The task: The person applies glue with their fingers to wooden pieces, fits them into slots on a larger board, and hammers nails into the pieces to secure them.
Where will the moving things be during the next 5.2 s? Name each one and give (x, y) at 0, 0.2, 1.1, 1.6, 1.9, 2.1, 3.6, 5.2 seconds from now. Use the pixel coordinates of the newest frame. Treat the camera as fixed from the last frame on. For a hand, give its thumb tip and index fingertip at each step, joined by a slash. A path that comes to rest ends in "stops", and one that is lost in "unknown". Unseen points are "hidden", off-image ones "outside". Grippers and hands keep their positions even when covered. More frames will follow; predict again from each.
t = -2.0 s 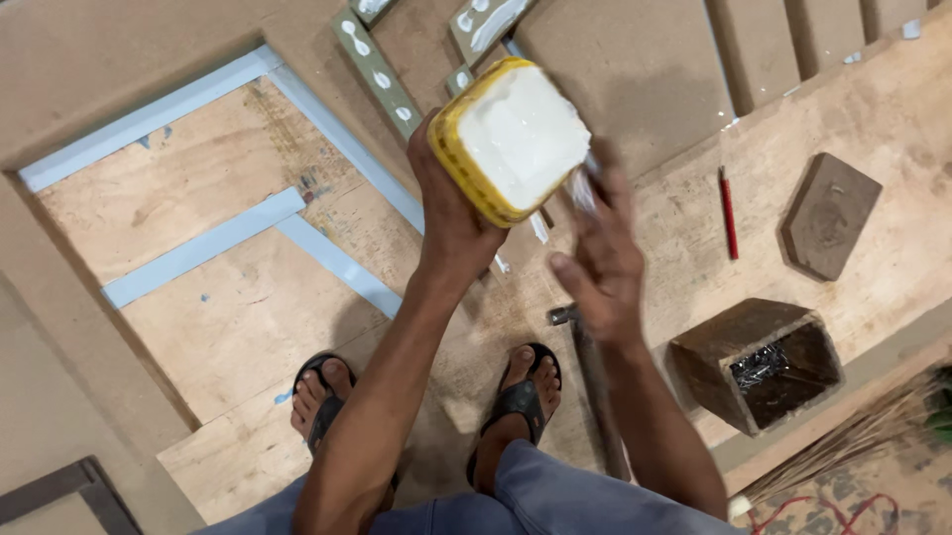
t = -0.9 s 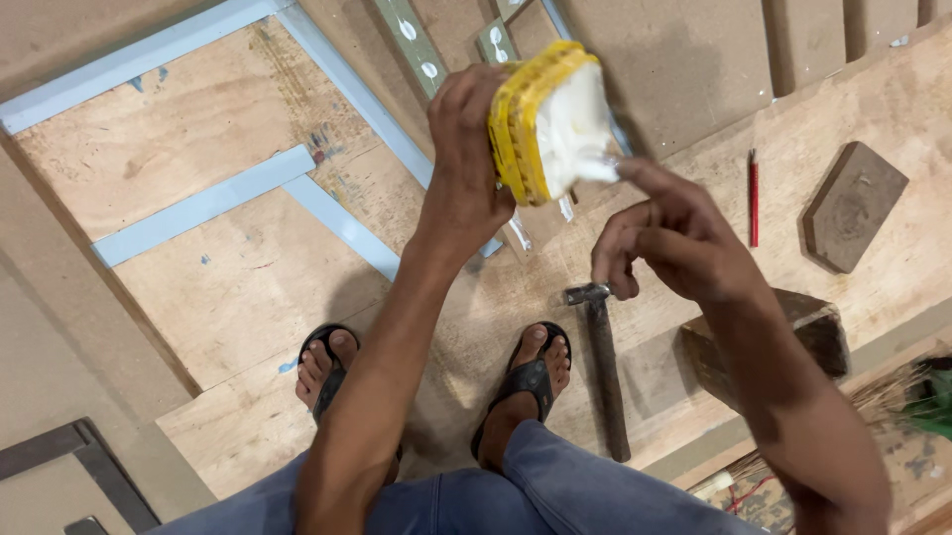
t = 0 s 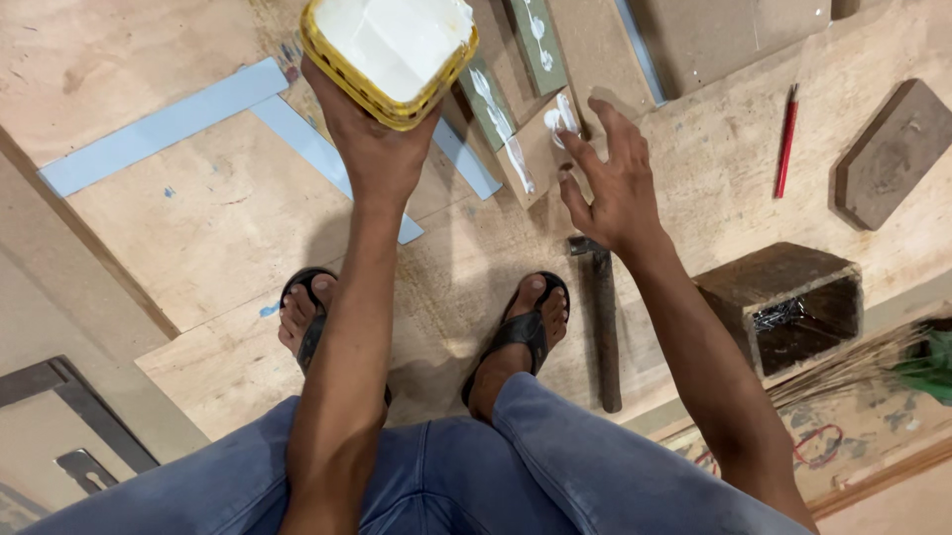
yellow tub of white glue: (390, 52) (390, 59) (380, 64) (348, 45) (342, 45) (367, 32) (299, 39) hidden
left hand: (445, 91)/(339, 34) (444, 92)/(341, 45) (437, 95)/(317, 54) (413, 89)/(290, 56) (412, 82)/(286, 59) (432, 66)/(307, 31) (380, 68)/(238, 46) unknown
right hand: (566, 175)/(563, 131) (569, 194)/(569, 154) (551, 239)/(548, 190) (578, 121)/(593, 53) outside outside outside (395, 171)/(358, 120)

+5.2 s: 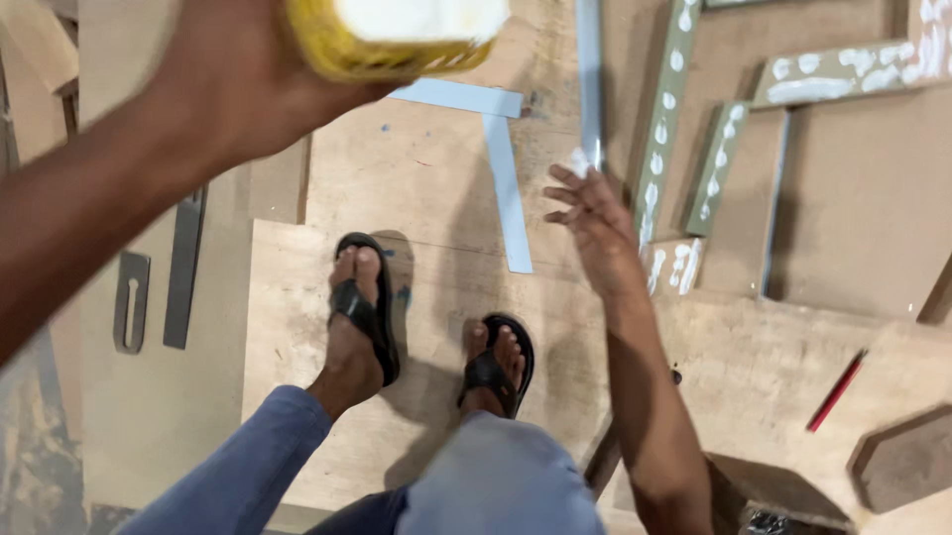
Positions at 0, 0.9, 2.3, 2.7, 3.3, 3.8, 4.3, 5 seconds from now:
yellow tub of white glue: hidden (393, 160) (396, 155) (401, 164) (408, 179) (404, 175) stops
right hand: (575, 212)/(573, 165) (554, 179)/(526, 131) (559, 264)/(550, 220) (482, 67)/(466, 43) (414, 43)/(401, 52) (454, 71)/(412, 73) (498, 87)/(453, 62) (481, 69)/(479, 45)

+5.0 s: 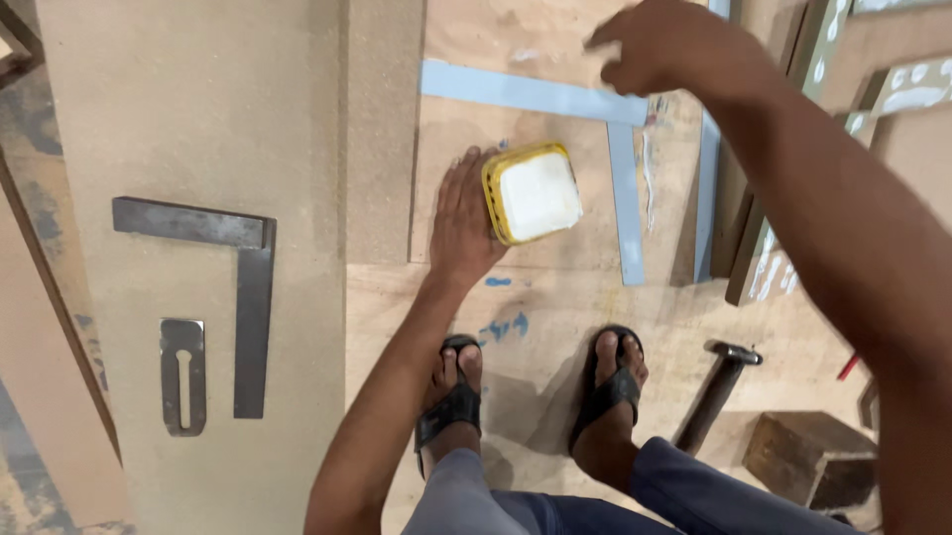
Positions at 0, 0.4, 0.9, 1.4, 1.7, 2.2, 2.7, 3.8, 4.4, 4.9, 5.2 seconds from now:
yellow tub of white glue: (531, 195) (525, 194) (525, 200) (530, 202) (533, 207) (535, 205) (535, 196) (533, 177) stops
left hand: (516, 217)/(493, 156) (508, 216)/(494, 158) (512, 221)/(494, 159) (512, 227)/(492, 159) (516, 226)/(492, 164) (522, 225)/(493, 162) (518, 222)/(494, 158) (516, 216)/(485, 154) (512, 198)/(494, 142) stops
right hand: (617, 78)/(599, 43) (757, 55)/(666, 60) outside outside outside outside/(598, 43) (599, 37)/outside (533, 305)/(540, 229) (592, 206)/(585, 151) (568, 260)/(566, 219) (598, 237)/(582, 188)

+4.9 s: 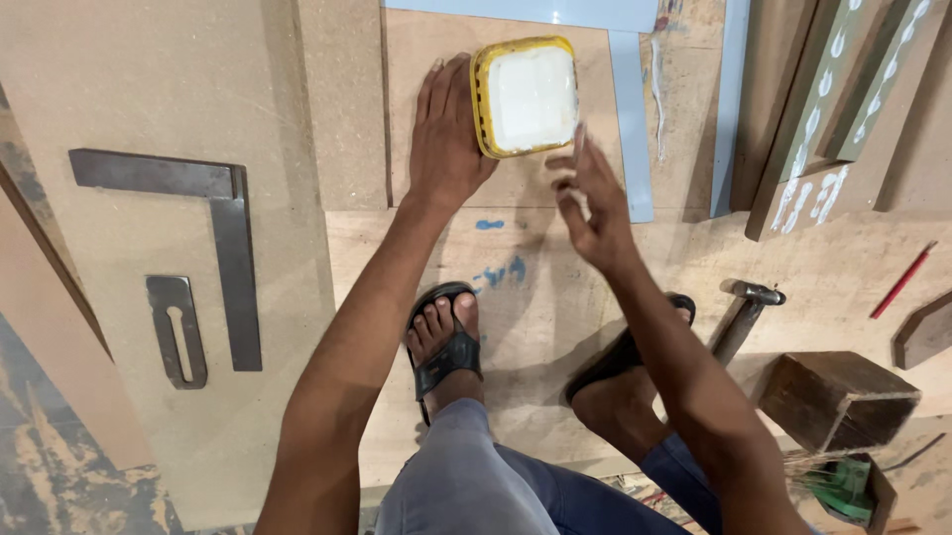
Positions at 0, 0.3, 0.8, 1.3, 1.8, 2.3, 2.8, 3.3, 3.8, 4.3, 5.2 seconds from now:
yellow tub of white glue: (524, 98) (525, 95) (529, 98) (530, 94) (525, 95) (529, 94) (519, 93) (512, 92) (511, 81) (903, 187) (849, 273)
brown angular wooden block: (925, 331) (925, 331) (925, 331) (925, 331) (925, 331) (925, 331) (925, 331) (925, 331) (925, 331) (939, 321) outside
left hand: (503, 130)/(477, 65) (504, 135)/(476, 65) (504, 135)/(476, 62) (507, 127)/(477, 63) (514, 127)/(473, 71) (506, 141)/(475, 71) (507, 139)/(470, 70) (512, 136)/(465, 70) (525, 138)/(475, 60) (828, 238)/outside (815, 293)/(851, 255)
right hand: (565, 194)/(558, 146) (597, 165)/(574, 107) (659, 92)/(595, 71) (618, 161)/(579, 111) (511, 220)/(531, 147) (553, 215)/(549, 120) (619, 166)/(601, 110) (608, 196)/(616, 155) (665, 189)/(674, 139) (926, 342)/outside (908, 307)/outside

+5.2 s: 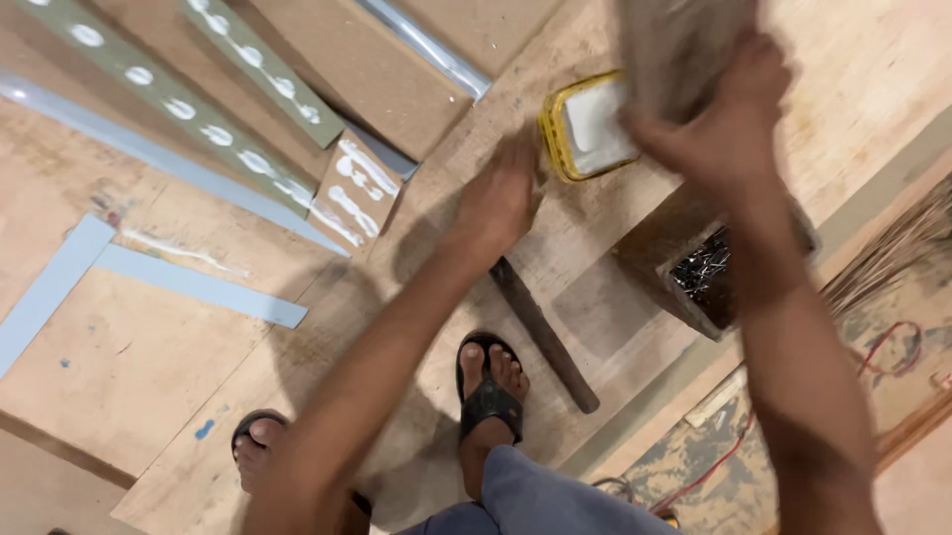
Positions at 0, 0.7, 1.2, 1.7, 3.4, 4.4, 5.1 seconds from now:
brown angular wooden block: (687, 52) (598, 137) stops
L-shaped MDF piece with green strips: (164, 37) (164, 37) outside outside outside outside (26, 180)
left hand: (539, 197)/(529, 133) (79, 407)/(62, 350) (92, 364)/(86, 322) outside outside outside outside
right hand: (637, 118)/(754, 39) (271, 185)/(256, 30) (186, 140)/outside outside (49, 255)/outside (151, 266)/(79, 159) (175, 252)/(83, 155)

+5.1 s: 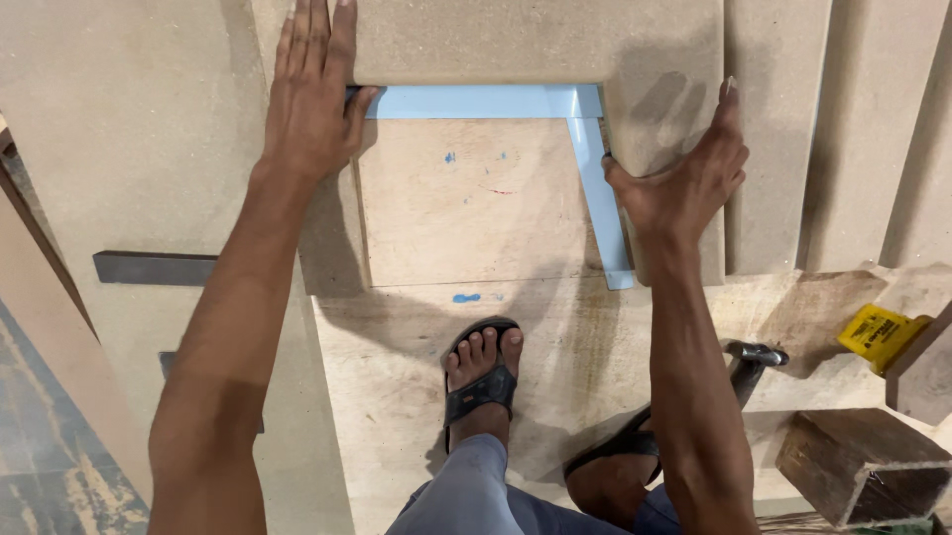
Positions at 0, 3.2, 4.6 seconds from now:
L-shaped MDF piece with green strips: (647, 42) (637, 153) hidden
left hand: (378, 89)/(343, 1) (355, 96)/(348, 66) unknown
right hand: (608, 166)/(737, 91) (600, 159)/(683, 109) (765, 339)/(800, 319)

